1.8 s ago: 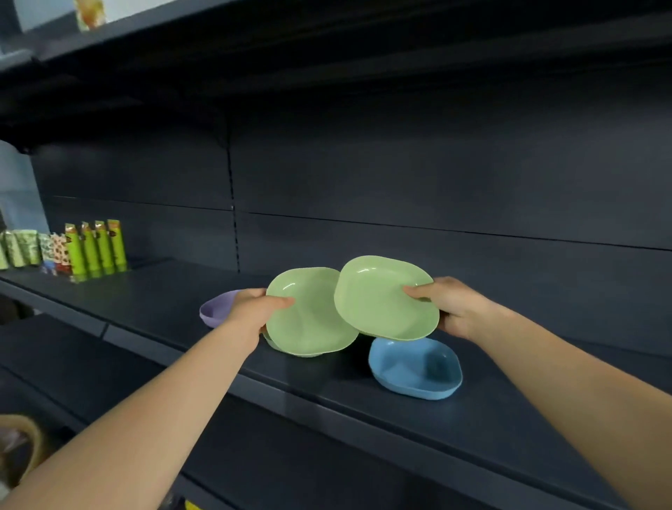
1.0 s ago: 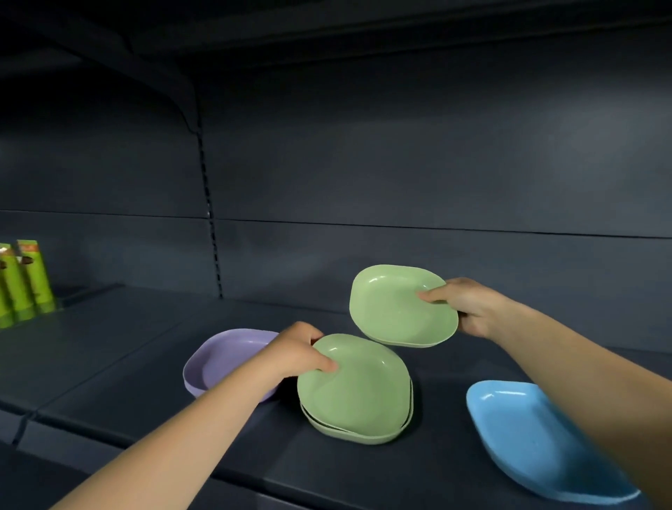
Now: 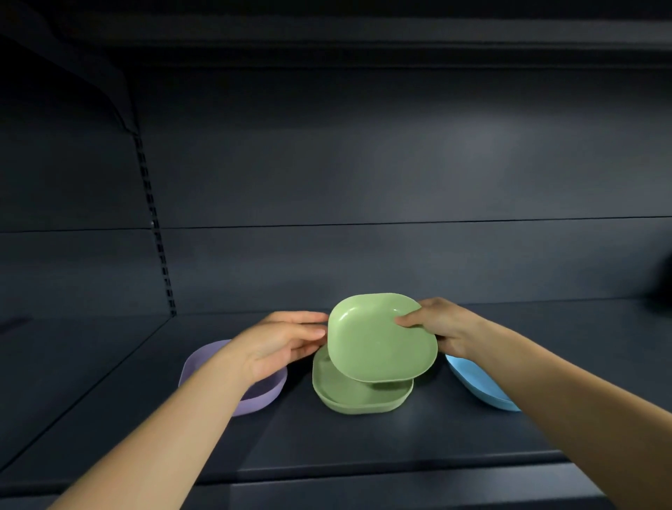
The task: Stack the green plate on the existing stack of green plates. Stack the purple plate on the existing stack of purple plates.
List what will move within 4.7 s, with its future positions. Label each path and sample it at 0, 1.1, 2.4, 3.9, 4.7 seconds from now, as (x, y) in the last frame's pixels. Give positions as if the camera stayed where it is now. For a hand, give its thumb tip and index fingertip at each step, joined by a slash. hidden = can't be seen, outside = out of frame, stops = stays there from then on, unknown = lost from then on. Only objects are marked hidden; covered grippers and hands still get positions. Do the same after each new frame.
green plate: (381, 338) (361, 371) (368, 370) stops
left hand: (323, 337)/(333, 320) (318, 361)/(344, 348) outside outside outside
right hand: (394, 324)/(388, 322) (384, 358)/(380, 345) outside outside outside

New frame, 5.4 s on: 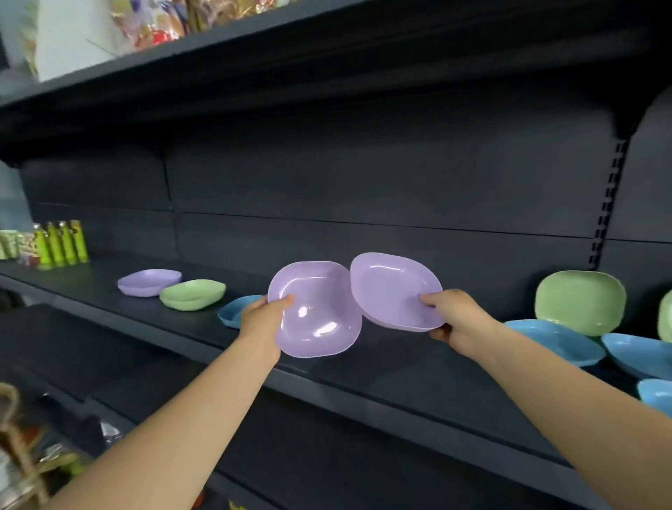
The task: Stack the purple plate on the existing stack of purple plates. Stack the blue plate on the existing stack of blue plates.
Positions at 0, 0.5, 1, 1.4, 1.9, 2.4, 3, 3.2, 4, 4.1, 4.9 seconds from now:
purple plate: (314, 309) (179, 277) (142, 242) (138, 259) (154, 277) (152, 297) hidden hidden hidden hidden hidden
purple plate: (397, 291) (244, 260) (184, 232) (171, 245) (166, 257) (142, 271) (146, 277) stops
left hand: (293, 298)/(288, 294) (168, 272)/(161, 267) (141, 240)/(138, 237) (133, 257)/(131, 255) (145, 272)/(148, 270) (144, 263)/(151, 262) (146, 273)/(156, 261) (147, 274)/(156, 265) (154, 254)/(172, 236) (166, 257)/(186, 239) (340, 313)/(359, 290)
right hand: (423, 297)/(420, 298) (280, 263)/(277, 259) (210, 232)/(206, 231) (195, 247)/(196, 244) (195, 263)/(196, 258) (174, 279)/(177, 276) (174, 286)/(190, 271) (171, 289)/(180, 274) (175, 257)/(194, 236) (189, 259)/(211, 238) (390, 361)/(431, 322)

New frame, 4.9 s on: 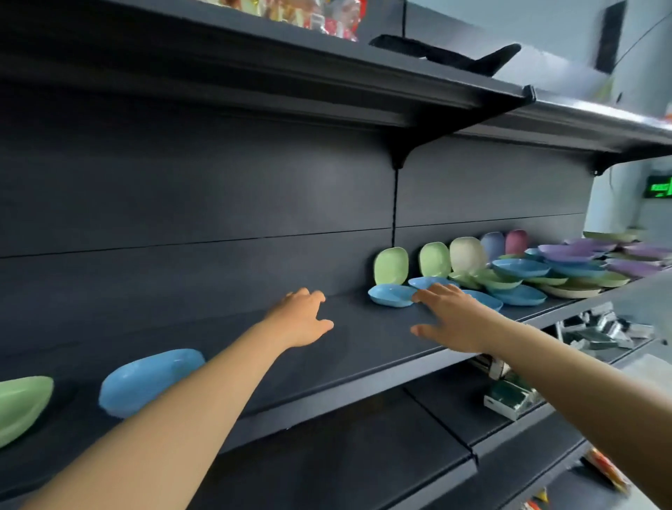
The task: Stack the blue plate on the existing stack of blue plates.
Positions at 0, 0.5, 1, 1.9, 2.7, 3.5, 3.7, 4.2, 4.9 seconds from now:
blue plate: (393, 295) (393, 295) (394, 296) (368, 291) (164, 341) (159, 368) (159, 370) (156, 391) hidden
blue plate: (481, 301) (481, 301) (471, 304) (434, 302) (263, 301) (223, 317) (219, 321) (188, 345) (160, 377)
left hand: (332, 315)/(325, 293) (405, 290)/(394, 278) (396, 287)/(372, 279) (369, 300)/(357, 300) (142, 345)/(134, 350) (131, 371)/(125, 371) (131, 363)/(122, 355) (134, 349)/(112, 347) (128, 361)/(115, 356)
right hand: (407, 325)/(408, 291) (483, 303)/(482, 284) (465, 298)/(460, 278) (437, 293)/(432, 294) (277, 308)/(277, 308) (231, 331)/(232, 326) (228, 334)/(230, 328) (207, 347)/(210, 338) (187, 372)/(183, 358)

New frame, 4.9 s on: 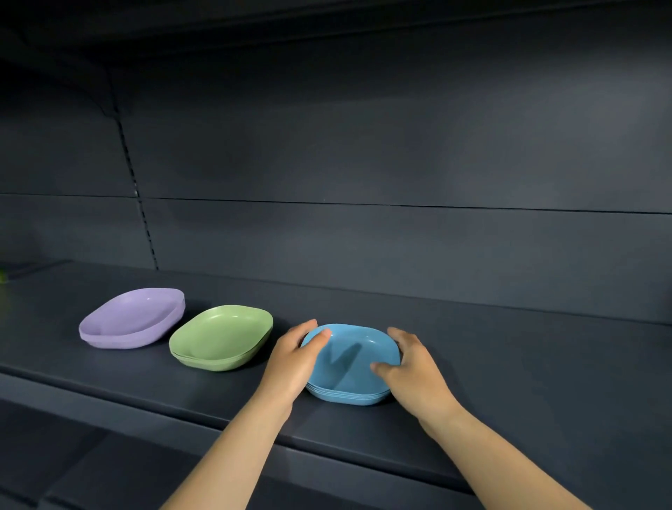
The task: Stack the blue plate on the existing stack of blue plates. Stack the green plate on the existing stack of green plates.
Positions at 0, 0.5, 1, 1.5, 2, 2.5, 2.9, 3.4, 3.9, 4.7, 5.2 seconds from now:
green plate: outside outside outside outside outside outside outside outside outside (302, 355) (243, 304)
blue plate: outside outside outside outside outside outside outside outside outside (464, 337) (353, 346)
left hand: (326, 329)/(317, 316) (344, 348)/(326, 310) (594, 411)/(563, 336) outside outside outside outside outside outside (264, 345)/(246, 334) (217, 292)/(205, 291)
right hand: (378, 364)/(377, 345) (381, 364)/(399, 320) outside outside outside outside outside outside outside (468, 322)/(472, 311) (367, 339)/(376, 330)

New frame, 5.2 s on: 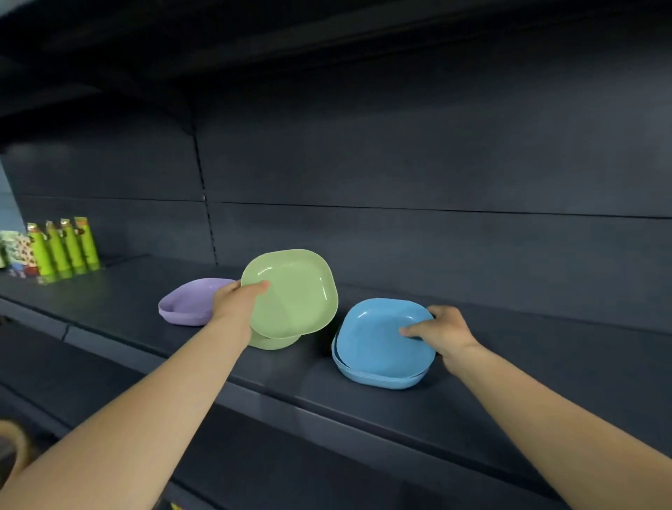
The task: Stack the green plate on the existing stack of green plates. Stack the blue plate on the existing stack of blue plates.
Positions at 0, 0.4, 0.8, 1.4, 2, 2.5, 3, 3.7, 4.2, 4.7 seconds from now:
green plate: (289, 293) (301, 292) (285, 283) (267, 304) (274, 318) (276, 320) (288, 319) stops
left hand: (268, 281)/(258, 280) (285, 282)/(277, 276) (274, 271)/(271, 268) (260, 291)/(261, 291) (267, 307)/(272, 287) (271, 309)/(277, 292) (314, 294)/(324, 268) outside outside outside
right hand: (400, 333)/(409, 327) (397, 347)/(410, 330) (335, 277)/(353, 267) (292, 293)/(298, 270) (297, 315)/(302, 299) (298, 318)/(303, 298) (354, 302)/(369, 265) outside outside outside

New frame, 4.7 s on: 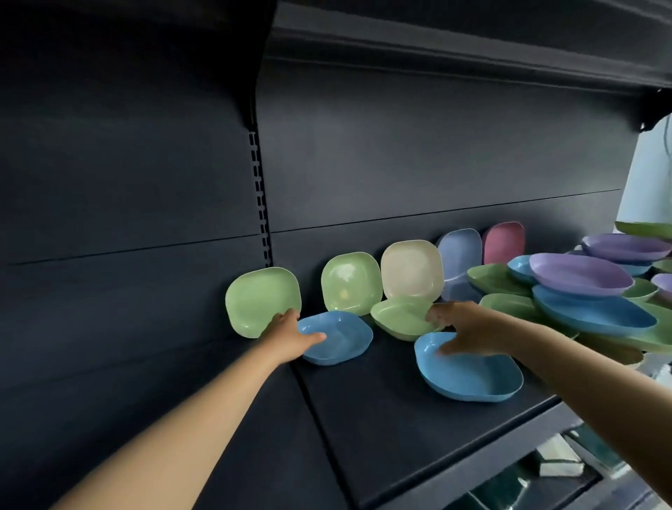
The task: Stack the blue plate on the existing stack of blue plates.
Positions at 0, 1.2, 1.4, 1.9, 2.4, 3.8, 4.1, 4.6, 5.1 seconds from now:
blue plate: (333, 338) (236, 369) (167, 384) outside outside outside outside outside outside
blue plate: (468, 368) (425, 413) (339, 426) outside outside outside hidden hidden hidden
left hand: (325, 331)/(298, 311) (232, 389)/(215, 370) (152, 412)/(132, 391) outside unknown
right hand: (435, 353)/(426, 321) (375, 386)/(388, 369) (312, 377)/(327, 371) (21, 426)/outside outside outside outside outside outside

